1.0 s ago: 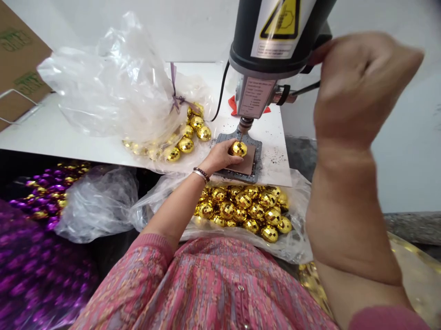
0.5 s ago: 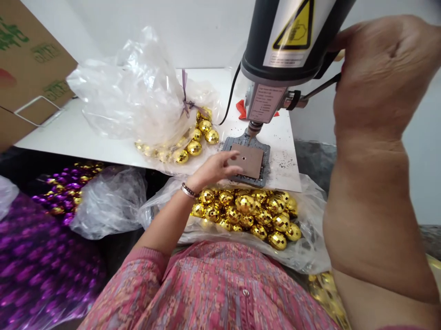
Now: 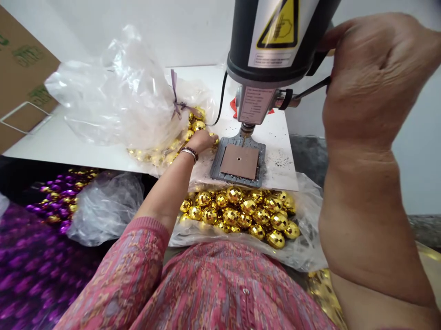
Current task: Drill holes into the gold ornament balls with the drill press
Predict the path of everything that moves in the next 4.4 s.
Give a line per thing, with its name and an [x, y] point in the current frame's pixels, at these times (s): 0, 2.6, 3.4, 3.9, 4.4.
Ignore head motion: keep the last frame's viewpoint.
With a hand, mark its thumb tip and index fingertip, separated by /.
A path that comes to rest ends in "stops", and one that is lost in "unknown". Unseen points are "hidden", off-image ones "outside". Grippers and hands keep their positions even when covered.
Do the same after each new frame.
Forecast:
gold ornament ball: [214, 140] [242, 153] [241, 153] [240, 155] hidden
drill press lever with red knob: [314, 88] hidden [298, 120] [313, 87] [311, 91]
left hand: [214, 138]/[208, 142] [245, 162]/[243, 157] [246, 162]/[243, 156] [244, 164]/[243, 156] [199, 165]/[202, 159]

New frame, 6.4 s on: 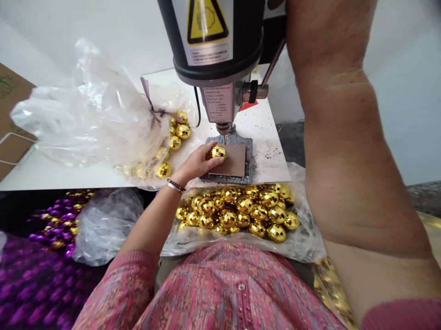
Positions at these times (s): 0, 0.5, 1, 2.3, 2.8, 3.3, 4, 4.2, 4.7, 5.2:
gold ornament ball: [163, 171] [163, 171] [163, 171] [163, 171] [163, 171] [167, 168] [203, 164] [208, 158] [211, 148] [221, 150]
drill press lever with red knob: hidden hidden [275, 74] [273, 79] [277, 78] [279, 78] [273, 80] [273, 80] [272, 79] [270, 82]
left hand: [222, 159]/[220, 146] [222, 160]/[222, 150] [230, 163]/[229, 149] [230, 164]/[228, 155] [217, 194]/[219, 181] [173, 174]/[165, 160] [202, 165]/[204, 155] [207, 152]/[208, 155] [219, 153]/[214, 143] [228, 154]/[225, 145]

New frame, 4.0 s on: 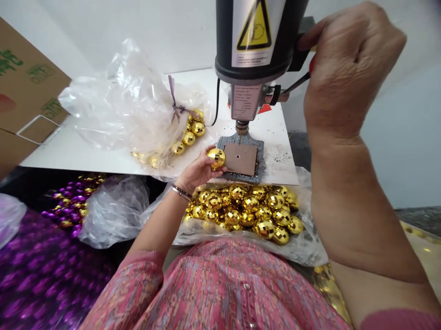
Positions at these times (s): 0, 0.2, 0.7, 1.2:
gold ornament ball: [216, 159] [221, 153] [226, 144] [234, 148]
left hand: [216, 159]/[217, 151] [222, 147]/[221, 151] [233, 150]/[228, 140] [240, 152]/[238, 144]
right hand: [350, 6]/[298, 48] [341, 16]/[298, 49] [329, 15]/[294, 47] [339, 16]/[293, 49]

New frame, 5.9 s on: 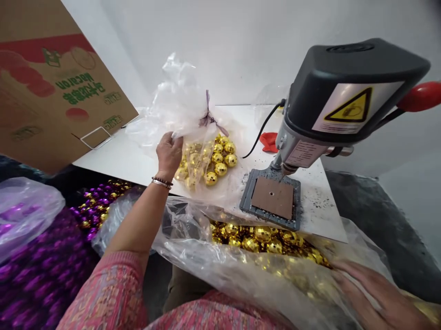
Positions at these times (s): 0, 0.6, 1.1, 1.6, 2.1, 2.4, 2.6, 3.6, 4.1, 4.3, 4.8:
gold ornament ball: [220, 169] [227, 181] [242, 194] [251, 185] [265, 184] [268, 184] [275, 189] stops
drill press lever with red knob: [380, 124] [380, 124] [380, 124] [380, 124] [380, 124] [380, 124] [380, 124] [380, 124] [373, 127] [369, 130] [358, 160]
clear plastic bag with purple tie: [181, 126] [189, 128] [186, 139] stops
large open clear plastic bag of gold balls: [264, 265] [256, 267] [256, 267] [256, 267] [256, 274] [258, 275] [262, 277] [272, 281] stops
left hand: [181, 140]/[181, 144] [186, 142]/[182, 138] [227, 197]/[239, 185] [257, 191]/[253, 178] [272, 187]/[270, 179] [275, 191]/[273, 179] [278, 196]/[277, 182] [281, 199]/[278, 184] stops

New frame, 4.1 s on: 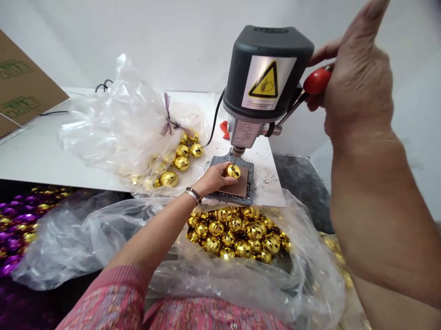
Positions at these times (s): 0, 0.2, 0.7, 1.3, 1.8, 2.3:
drill press lever with red knob: [292, 109] [290, 112] [284, 138] [281, 144] [288, 129] [287, 130]
left hand: [237, 182]/[236, 168] [237, 182]/[236, 169] [237, 182]/[236, 169] [237, 181]/[237, 171] [233, 189]/[232, 178] [183, 167]/[186, 157]
right hand: outside/[300, 70] outside/[299, 85] [296, 137]/[283, 124] [285, 159]/[272, 142] [315, 110]/[292, 101] [314, 110]/[287, 103]

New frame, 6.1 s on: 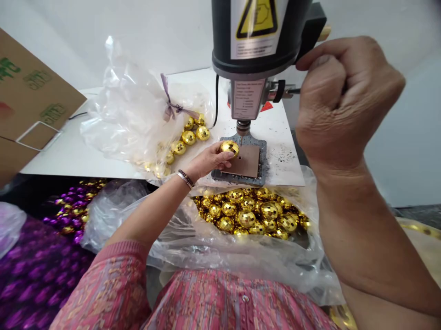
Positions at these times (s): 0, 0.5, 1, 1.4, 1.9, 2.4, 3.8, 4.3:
gold ornament ball: [229, 148] [236, 149] [241, 150] [241, 151] [241, 151] [238, 167] hidden hidden
drill press lever with red knob: [296, 91] [294, 91] [296, 91] [292, 102] [284, 112] [302, 84] hidden hidden
left hand: [236, 153]/[233, 151] [241, 156]/[241, 152] [245, 160]/[244, 151] [245, 161]/[244, 148] [246, 161]/[244, 151] [244, 178]/[244, 164] [238, 154]/[226, 148] [244, 158]/[238, 145]
right hand: [327, 57]/[292, 66] [322, 58]/[290, 65] [319, 68]/[297, 54] [305, 110]/[294, 83] [291, 132]/[281, 109] [351, 19]/[298, 41] unknown

